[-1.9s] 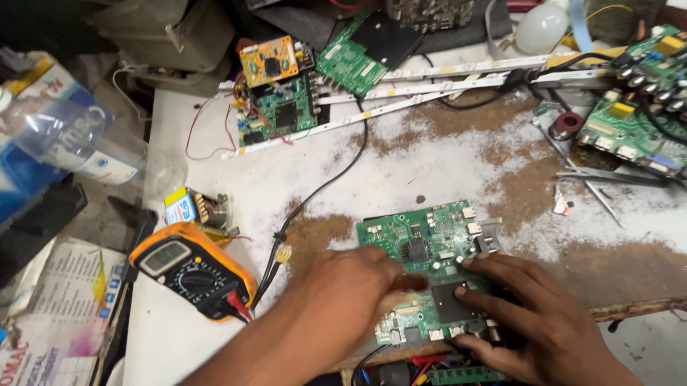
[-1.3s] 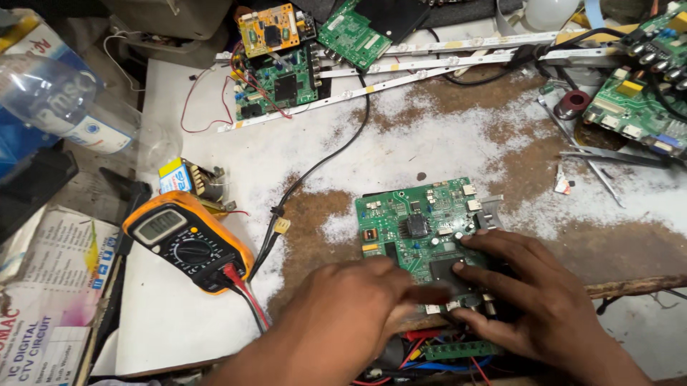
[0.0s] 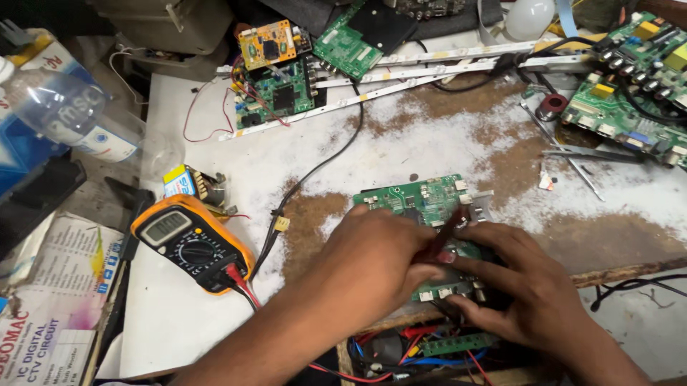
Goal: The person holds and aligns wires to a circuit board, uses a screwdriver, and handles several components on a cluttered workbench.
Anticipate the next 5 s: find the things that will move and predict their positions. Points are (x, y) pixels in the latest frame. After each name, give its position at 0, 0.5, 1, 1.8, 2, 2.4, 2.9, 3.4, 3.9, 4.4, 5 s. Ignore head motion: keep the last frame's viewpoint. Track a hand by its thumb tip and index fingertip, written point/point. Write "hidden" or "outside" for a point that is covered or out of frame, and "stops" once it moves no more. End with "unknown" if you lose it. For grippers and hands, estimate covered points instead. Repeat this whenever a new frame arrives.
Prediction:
red-handled paintbrush: (438, 247) (393, 225) (440, 232) (454, 221) (471, 241) (452, 196) (431, 129) (416, 145) (378, 169) (332, 164) (371, 217)
left hand: (447, 275)/(438, 254) (399, 229)/(411, 212) (416, 243)/(421, 237) (443, 200)/(457, 192) (466, 234)/(471, 244) (450, 198)/(469, 203) (453, 162)/(450, 146) (392, 149)/(396, 148) (386, 199)/(378, 182) (332, 207)/(311, 193) (373, 231)/(367, 213)
right hand: (457, 301)/(454, 258) (452, 303)/(477, 228) (452, 308)/(499, 207) (454, 311)/(512, 196) (454, 309)/(516, 193) (455, 310)/(521, 185) (453, 303)/(478, 204) (455, 306)/(465, 227) (454, 300)/(458, 224) (450, 302)/(456, 229) (449, 305)/(455, 229)

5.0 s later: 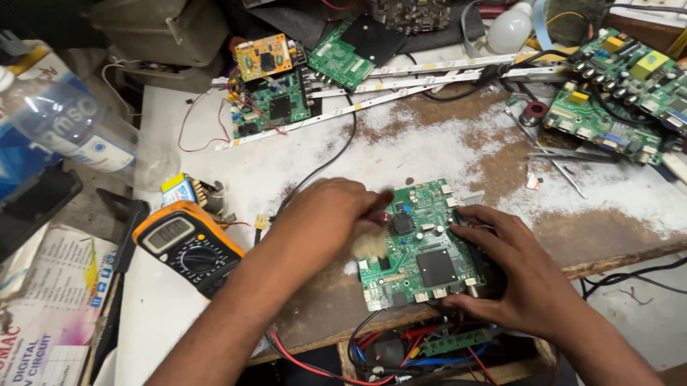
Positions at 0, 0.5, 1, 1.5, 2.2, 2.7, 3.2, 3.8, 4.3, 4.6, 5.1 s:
red-handled paintbrush: (376, 218) (364, 218) (410, 264) (368, 278) (495, 268) (432, 241) (406, 189) (452, 178) (374, 132) (408, 152) (405, 148)
left hand: (378, 231)/(371, 214) (357, 212)/(373, 214) (390, 271)/(398, 268) (333, 296)/(334, 295) (498, 284)/(482, 267) (439, 233)/(457, 241) (416, 185)/(435, 178) (452, 187)/(454, 176) (364, 164)/(368, 127) (382, 166)/(391, 166) (374, 132)/(374, 114)
right hand: (451, 301)/(455, 229) (452, 305)/(455, 232) (448, 316)/(454, 230) (451, 329)/(451, 233) (460, 318)/(458, 247) (459, 315)/(484, 196) (462, 315)/(477, 203) (463, 315)/(472, 273) (462, 319)/(463, 268) (469, 294)/(463, 257) (482, 127)/(473, 92)

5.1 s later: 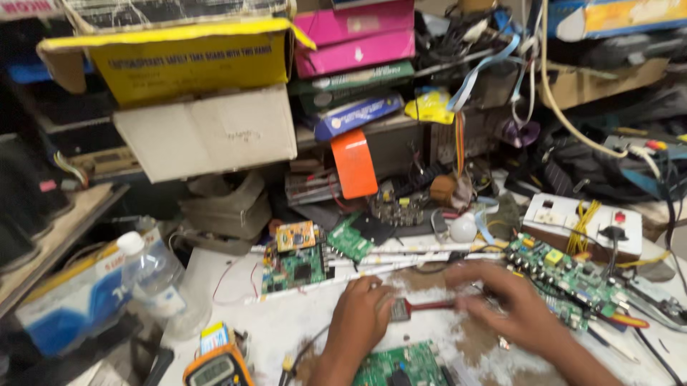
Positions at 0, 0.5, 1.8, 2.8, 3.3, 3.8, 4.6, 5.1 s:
black power adapter with bundled cable: hidden hidden (438, 83) (522, 65) (579, 254) outside (414, 298) (386, 279)
left hand: (394, 304)/(393, 292) (395, 306)/(390, 293) (394, 311)/(389, 306) (388, 298)/(362, 260) outside/(444, 322) outside (365, 266)/(360, 239) (354, 261)/(364, 258)
right hand: (466, 303)/(456, 281) (410, 96)/(409, 93) (442, 104)/(438, 75) (512, 109)/(519, 61) (549, 286)/(560, 187) outside (414, 297)/(411, 268) (394, 266)/(380, 228)

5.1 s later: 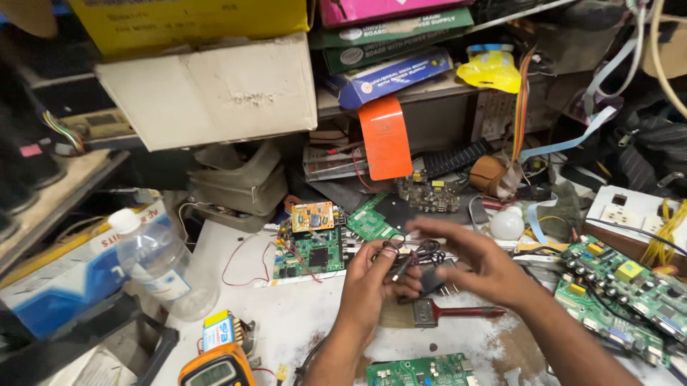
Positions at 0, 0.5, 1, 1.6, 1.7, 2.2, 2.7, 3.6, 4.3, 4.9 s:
black power adapter with bundled cable: (427, 277) (425, 284) (420, 290) (426, 282) (428, 283) (426, 284) (430, 287) stops
left hand: (389, 249)/(400, 246) (410, 294)/(409, 269) (401, 275)/(398, 274) (378, 260)/(380, 250) (381, 263)/(381, 254) (408, 285)/(401, 246) (383, 258)/(395, 261) (364, 251)/(364, 239) (382, 261)/(379, 252) (382, 267)/(373, 244)
right hand: (440, 265)/(427, 214) (425, 290)/(419, 273) (433, 292)/(424, 272) (437, 278)/(429, 253) (440, 275)/(433, 248) (441, 262)/(428, 244) (424, 287)/(419, 254) (437, 272)/(429, 256) (428, 289)/(421, 261) (453, 271)/(458, 270)

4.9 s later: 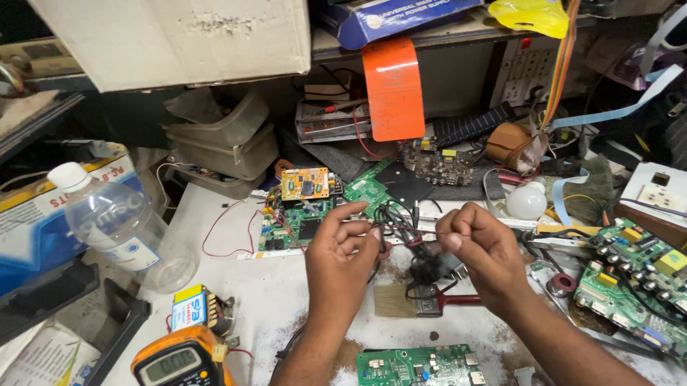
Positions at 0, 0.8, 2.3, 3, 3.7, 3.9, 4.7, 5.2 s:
black power adapter with bundled cable: (427, 264) (418, 271) (439, 273) (443, 274) stops
left hand: (375, 235)/(366, 210) (354, 219)/(357, 211) (361, 218)/(370, 214) (358, 219)/(367, 205) (410, 270)/(424, 275) (393, 251)/(394, 236) (361, 227)/(373, 212) (397, 239)/(401, 212)
right hand: (457, 242)/(463, 242) (440, 278)/(444, 285) (522, 184)/(511, 187) (466, 272)/(460, 271) (492, 196)/(489, 201) (517, 210)/(513, 223) (497, 182)/(492, 185) (454, 230)/(435, 231)

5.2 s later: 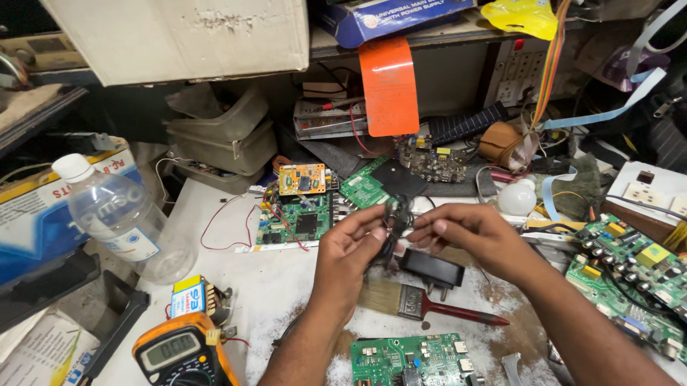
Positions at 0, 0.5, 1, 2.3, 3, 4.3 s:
left hand: (383, 231)/(387, 206) (398, 259)/(407, 227) (380, 234)/(380, 208) (363, 216)/(365, 209) (340, 214)/(343, 204) (405, 246)/(407, 231)
right hand: (438, 224)/(421, 225) (463, 208)/(440, 193) (458, 198)/(446, 202) (432, 221)/(424, 190) (459, 228)/(424, 206) (443, 215)/(434, 192)

